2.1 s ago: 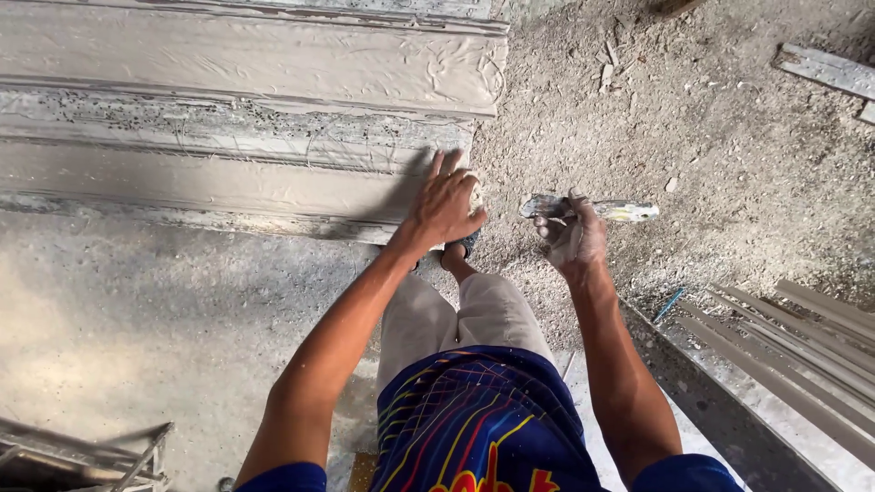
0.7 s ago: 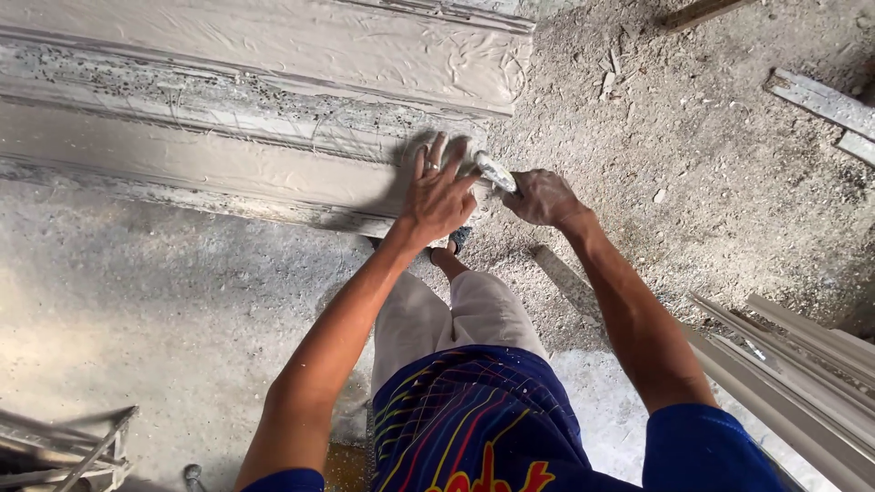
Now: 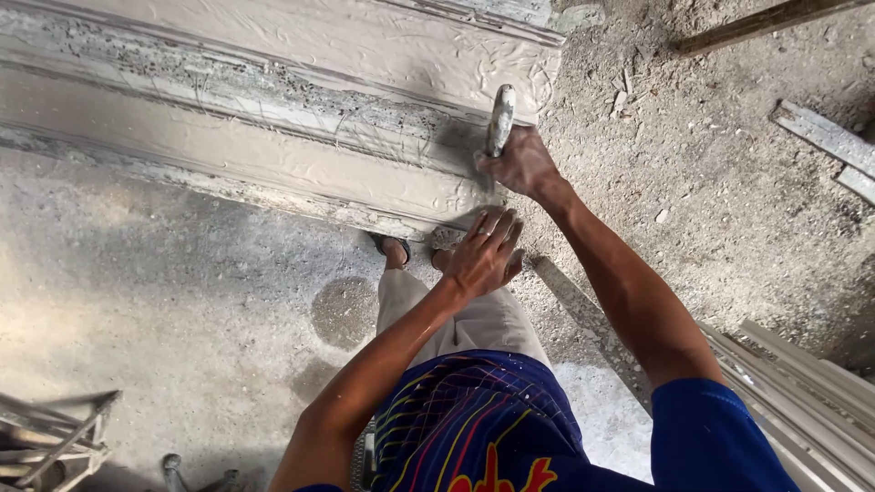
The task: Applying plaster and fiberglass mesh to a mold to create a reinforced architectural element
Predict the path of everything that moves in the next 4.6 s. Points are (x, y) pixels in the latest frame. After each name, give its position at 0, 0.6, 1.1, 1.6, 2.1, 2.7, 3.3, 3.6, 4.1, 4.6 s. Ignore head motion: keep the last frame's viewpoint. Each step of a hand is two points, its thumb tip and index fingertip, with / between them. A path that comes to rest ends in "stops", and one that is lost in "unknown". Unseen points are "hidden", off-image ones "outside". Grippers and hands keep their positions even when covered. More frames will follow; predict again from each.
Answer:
plaster-coated scraper knife: (499, 126) (415, 78) (381, 101) (321, 75) (73, 3) outside outside outside outside outside
left hand: (523, 259)/(522, 226) (470, 216)/(455, 177) (303, 190)/(265, 169) (410, 227)/(394, 197) (155, 226)/(138, 202) outside outside outside outside outside
right hand: (479, 172)/(488, 168) (367, 115)/(366, 106) (383, 144)/(395, 138) (304, 125)/(324, 123) (64, 44)/(93, 50) outside outside outside outside outside

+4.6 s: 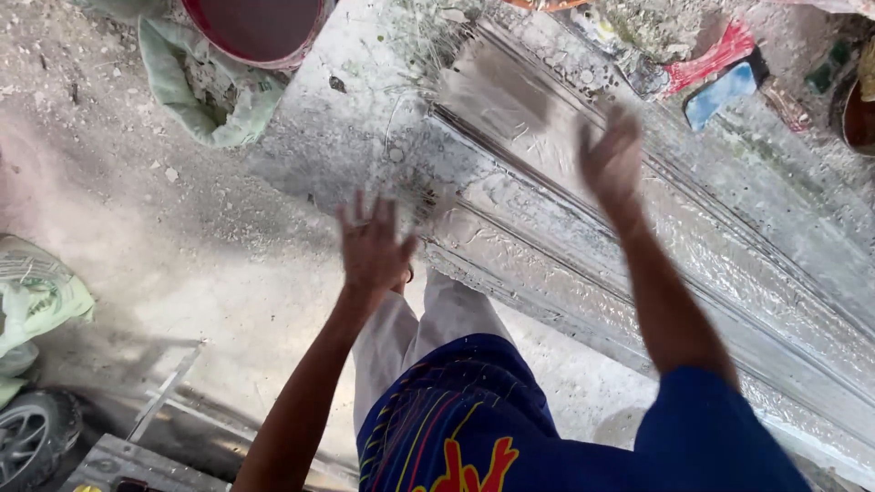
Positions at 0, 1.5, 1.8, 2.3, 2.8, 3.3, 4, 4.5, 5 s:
left hand: (414, 230)/(394, 197) outside outside outside outside outside outside outside (349, 453)/(325, 449)
right hand: (568, 120)/(600, 97) (781, 434)/(808, 404) (842, 463)/outside outside outside outside (729, 411)/(744, 374) (591, 344)/(605, 291) (440, 262)/(466, 205)

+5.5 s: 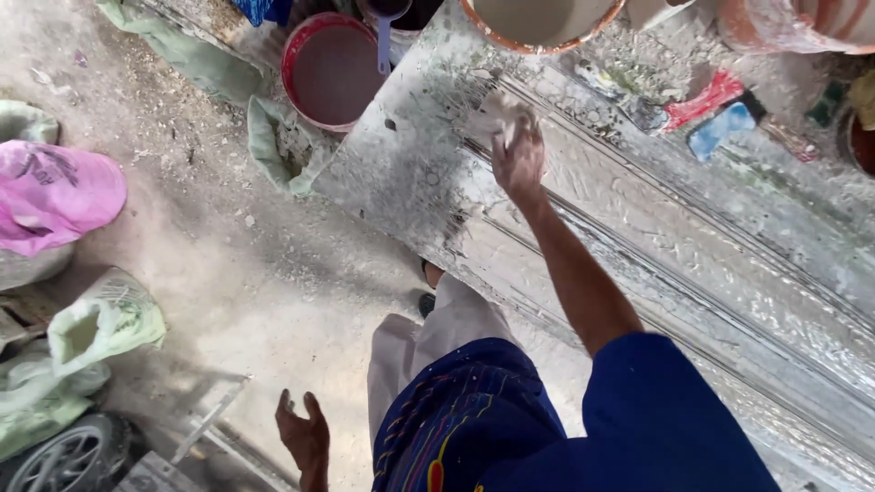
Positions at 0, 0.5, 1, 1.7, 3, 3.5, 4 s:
left hand: (305, 395)/(283, 392) (326, 405)/(302, 402) (482, 490)/(455, 481) outside outside outside outside
right hand: (498, 129)/(506, 108) (512, 147)/(557, 109) (745, 294)/(796, 266) outside outside outside outside

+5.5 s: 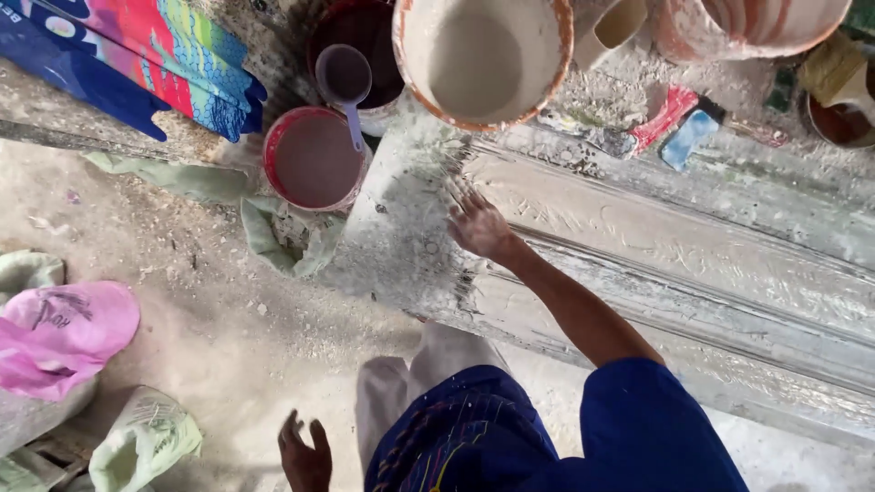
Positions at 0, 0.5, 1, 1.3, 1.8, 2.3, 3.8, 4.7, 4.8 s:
left hand: (314, 421)/(293, 411) (293, 304)/(275, 286) (211, 169)/(210, 143) (153, 189)/(148, 158) (149, 198)/(140, 167) outside outside outside outside
right hand: (453, 212)/(449, 190) (536, 144)/(541, 158) outside outside outside outside outside (274, 158)/(270, 163) (341, 206)/(338, 209)

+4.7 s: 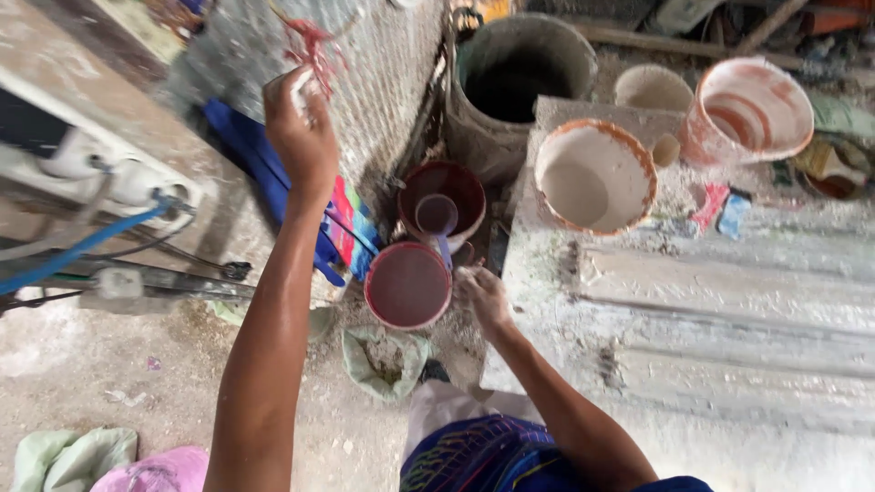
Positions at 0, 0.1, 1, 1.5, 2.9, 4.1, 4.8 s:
red string loop: hidden (492, 296) (566, 365) (598, 368) (600, 358) (600, 366) (600, 366)
red string loop: hidden hidden (520, 322) (520, 322) (520, 322) (520, 322) (554, 313)
left hand: (310, 94)/(310, 73) (332, 148)/(328, 130) (557, 364)/(553, 362) (605, 363)/(591, 359) (607, 370)/(580, 352) (586, 369)/(566, 351) (546, 323)/(547, 318)
right hand: (463, 274)/(459, 279) (493, 307)/(491, 310) (581, 363)/(590, 358) (605, 358)/(602, 343) (666, 372)/(678, 364) (681, 397)/(698, 380) (559, 312)/(561, 292)

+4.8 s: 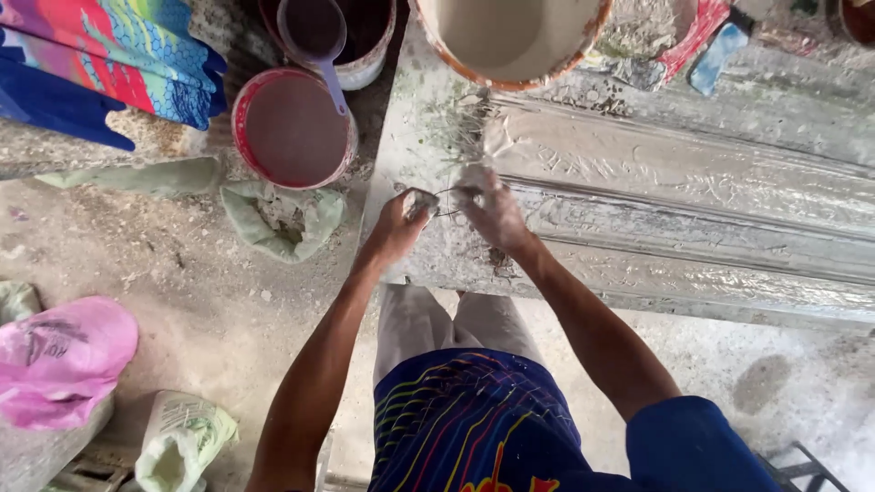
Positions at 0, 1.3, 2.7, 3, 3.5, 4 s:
red string loop: (446, 202) (449, 124) (467, 123) (482, 125) stops
left hand: (430, 218)/(435, 209) (447, 134)/(439, 113) (455, 147)/(466, 126) (473, 134)/(474, 121) (476, 140)/(483, 124) (476, 144)/(479, 119)
right hand: (454, 200)/(458, 174) (449, 121)/(460, 122) (471, 140)/(476, 124) (500, 142)/(529, 138) (484, 165)/(495, 128) (499, 177)/(527, 141)

